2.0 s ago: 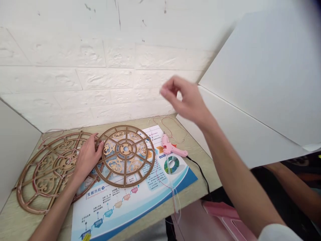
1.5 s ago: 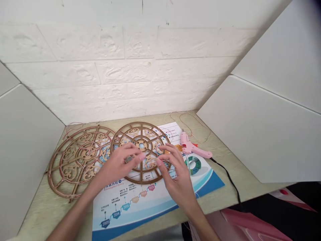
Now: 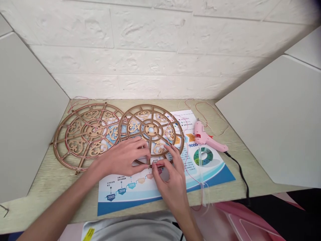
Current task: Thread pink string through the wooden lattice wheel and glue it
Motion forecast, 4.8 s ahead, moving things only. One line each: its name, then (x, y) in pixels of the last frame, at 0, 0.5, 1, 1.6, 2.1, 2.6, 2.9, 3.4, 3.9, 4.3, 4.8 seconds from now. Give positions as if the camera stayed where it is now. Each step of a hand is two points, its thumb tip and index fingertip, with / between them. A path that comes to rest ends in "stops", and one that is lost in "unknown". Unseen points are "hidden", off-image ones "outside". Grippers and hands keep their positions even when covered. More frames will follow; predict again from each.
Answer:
small wooden lattice wheel: (151, 131) (152, 130) (151, 129) (151, 129) (152, 128) (154, 128) (153, 127) (155, 124) (152, 122) (151, 122) (147, 120)
pink string: (184, 159) (186, 161) (186, 163) (187, 164) (189, 164) (192, 171) (193, 175) (164, 158) (164, 157) (165, 156) (159, 154)
left hand: (147, 165)/(147, 162) (148, 163)/(146, 164) (149, 163)/(146, 164) (150, 165)/(146, 164) (146, 163)/(141, 160) (152, 163)/(155, 164) (150, 162)/(154, 165) (151, 160)/(154, 161) (147, 160)/(152, 163) (145, 159)/(149, 162) (142, 147)/(133, 148)
right hand: (156, 164)/(155, 168) (155, 164)/(156, 169) (155, 164)/(155, 169) (155, 164)/(155, 169) (157, 161)/(157, 166) (160, 161)/(160, 167) (161, 160)/(161, 165) (167, 157)/(168, 158) (171, 155)/(176, 163) (172, 153)/(179, 160) (163, 157)/(172, 155)

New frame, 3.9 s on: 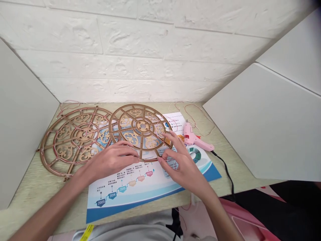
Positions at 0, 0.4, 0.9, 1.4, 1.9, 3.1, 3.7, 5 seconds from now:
small wooden lattice wheel: (142, 125) (141, 125) (137, 123) (135, 121) (134, 122) (132, 123) (132, 123) (134, 122)
pink string: (153, 159) (154, 158) (149, 156) (177, 169) (176, 165) (163, 141) (159, 143) (164, 160)
left hand: (136, 163)/(141, 165) (135, 162)/(139, 164) (132, 150)/(124, 151) (123, 141)/(122, 143) (119, 140)/(118, 141) (118, 141)/(118, 142) (118, 141)/(117, 142) (119, 144)/(121, 139)
right hand: (161, 157)/(165, 164) (162, 155)/(169, 161) (153, 159)/(162, 157) (165, 148)/(160, 149) (164, 145)/(165, 137) (163, 145)/(163, 144) (163, 144)/(160, 145) (154, 148)/(154, 149)

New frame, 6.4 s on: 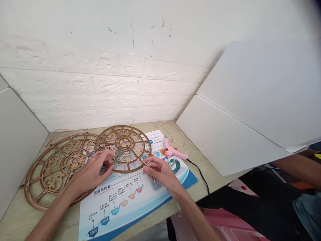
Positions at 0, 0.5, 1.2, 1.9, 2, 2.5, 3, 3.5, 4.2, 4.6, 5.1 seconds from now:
small wooden lattice wheel: (124, 143) (124, 144) (124, 144) (123, 144) (123, 144) (123, 144) (124, 145) (124, 142) (118, 141) stops
pink string: (142, 163) (144, 163) (142, 163) (141, 164) (141, 164) (141, 164) (141, 162) (141, 158) (129, 160) (130, 161) (129, 164)
left hand: (112, 163)/(113, 158) (112, 164)/(114, 159) (111, 166)/(115, 161) (113, 165)/(114, 160) (112, 165)/(114, 160) (112, 166)/(114, 161) (115, 167)/(115, 165) (111, 157)/(105, 152) (121, 173)/(112, 159) (126, 169)/(121, 161) (125, 170)/(121, 164)
right hand: (143, 167)/(143, 164) (148, 163)/(149, 167) (143, 164)/(144, 168) (142, 163)/(145, 167) (143, 163)/(145, 166) (143, 164)/(145, 167) (141, 162)/(145, 168) (139, 157)/(144, 164) (131, 159)/(133, 167) (132, 160)/(135, 168) (131, 165)/(136, 170)

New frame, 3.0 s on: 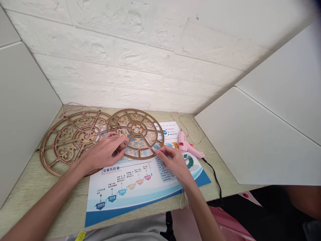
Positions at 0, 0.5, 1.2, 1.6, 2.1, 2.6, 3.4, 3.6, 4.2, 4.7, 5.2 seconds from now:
small wooden lattice wheel: (137, 129) (138, 125) (133, 123) (133, 125) (131, 125) (132, 126) (131, 126) (131, 126) (130, 126) (133, 126) (139, 124)
pink string: (153, 150) (154, 146) (142, 145) (142, 146) (140, 149) (141, 153) (141, 151) (141, 150) (140, 151) (151, 162) (150, 157)
left hand: (126, 149)/(126, 147) (122, 139)/(117, 132) (133, 157)/(123, 140) (137, 153)/(132, 145) (136, 154)/(131, 147) (136, 153)/(129, 146) (135, 153)/(127, 144) (135, 153)/(128, 145) (133, 154)/(128, 148) (137, 154)/(132, 147) (124, 148)/(120, 156)
right hand: (154, 149)/(156, 156) (152, 144)/(156, 152) (145, 145)/(145, 153) (145, 146)/(146, 155) (143, 151)/(147, 156) (146, 157)/(143, 155) (149, 159)/(140, 154) (149, 159)/(140, 153) (147, 159)/(137, 157) (153, 150)/(151, 152) (154, 146)/(155, 148)

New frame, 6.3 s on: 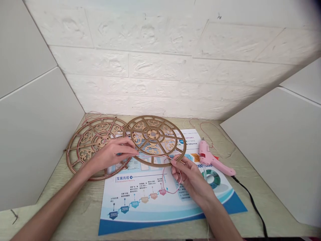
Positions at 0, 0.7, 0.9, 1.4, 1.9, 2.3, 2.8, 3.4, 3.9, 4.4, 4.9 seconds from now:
pink string: (164, 172) (165, 170) (165, 169) (167, 168) (168, 168) (168, 168) (168, 168) (171, 169) (169, 170) stops
left hand: (134, 155)/(139, 156) (133, 151)/(139, 151) (134, 151)/(138, 151) (134, 149)/(137, 150) (135, 150)/(138, 150) (135, 150)/(138, 151) (135, 150)/(139, 151) (135, 151)/(139, 151) (135, 151)/(139, 152) (133, 152)/(135, 155) (137, 149)/(133, 156)
right hand: (170, 160)/(174, 162) (171, 160)/(174, 162) (171, 159)/(174, 162) (175, 161)/(176, 161) (178, 161)/(177, 160) (180, 163)/(178, 160) (178, 162)/(174, 155) (178, 161)/(175, 157) (173, 161)/(175, 158) stops

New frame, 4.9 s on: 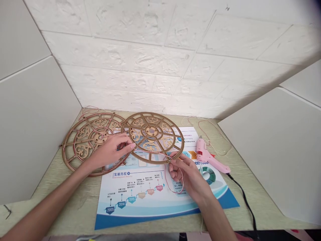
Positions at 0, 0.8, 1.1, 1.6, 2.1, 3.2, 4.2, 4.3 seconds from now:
pink string: (166, 167) (165, 169) (165, 170) (165, 171) (166, 170) (159, 152) (183, 163) (183, 163)
left hand: (135, 145)/(130, 152) (135, 143)/(136, 146) (134, 151)/(133, 154) (135, 154)/(134, 151) (134, 156)/(133, 151) (142, 156)/(138, 153) (143, 158)/(138, 156) (143, 158)/(138, 156)
right hand: (169, 158)/(171, 157) (169, 159)/(171, 157) (169, 159)/(171, 157) (169, 160)/(171, 158) (171, 159)/(173, 159) (170, 155)/(170, 153) (147, 157)/(150, 164) (147, 157)/(150, 164)

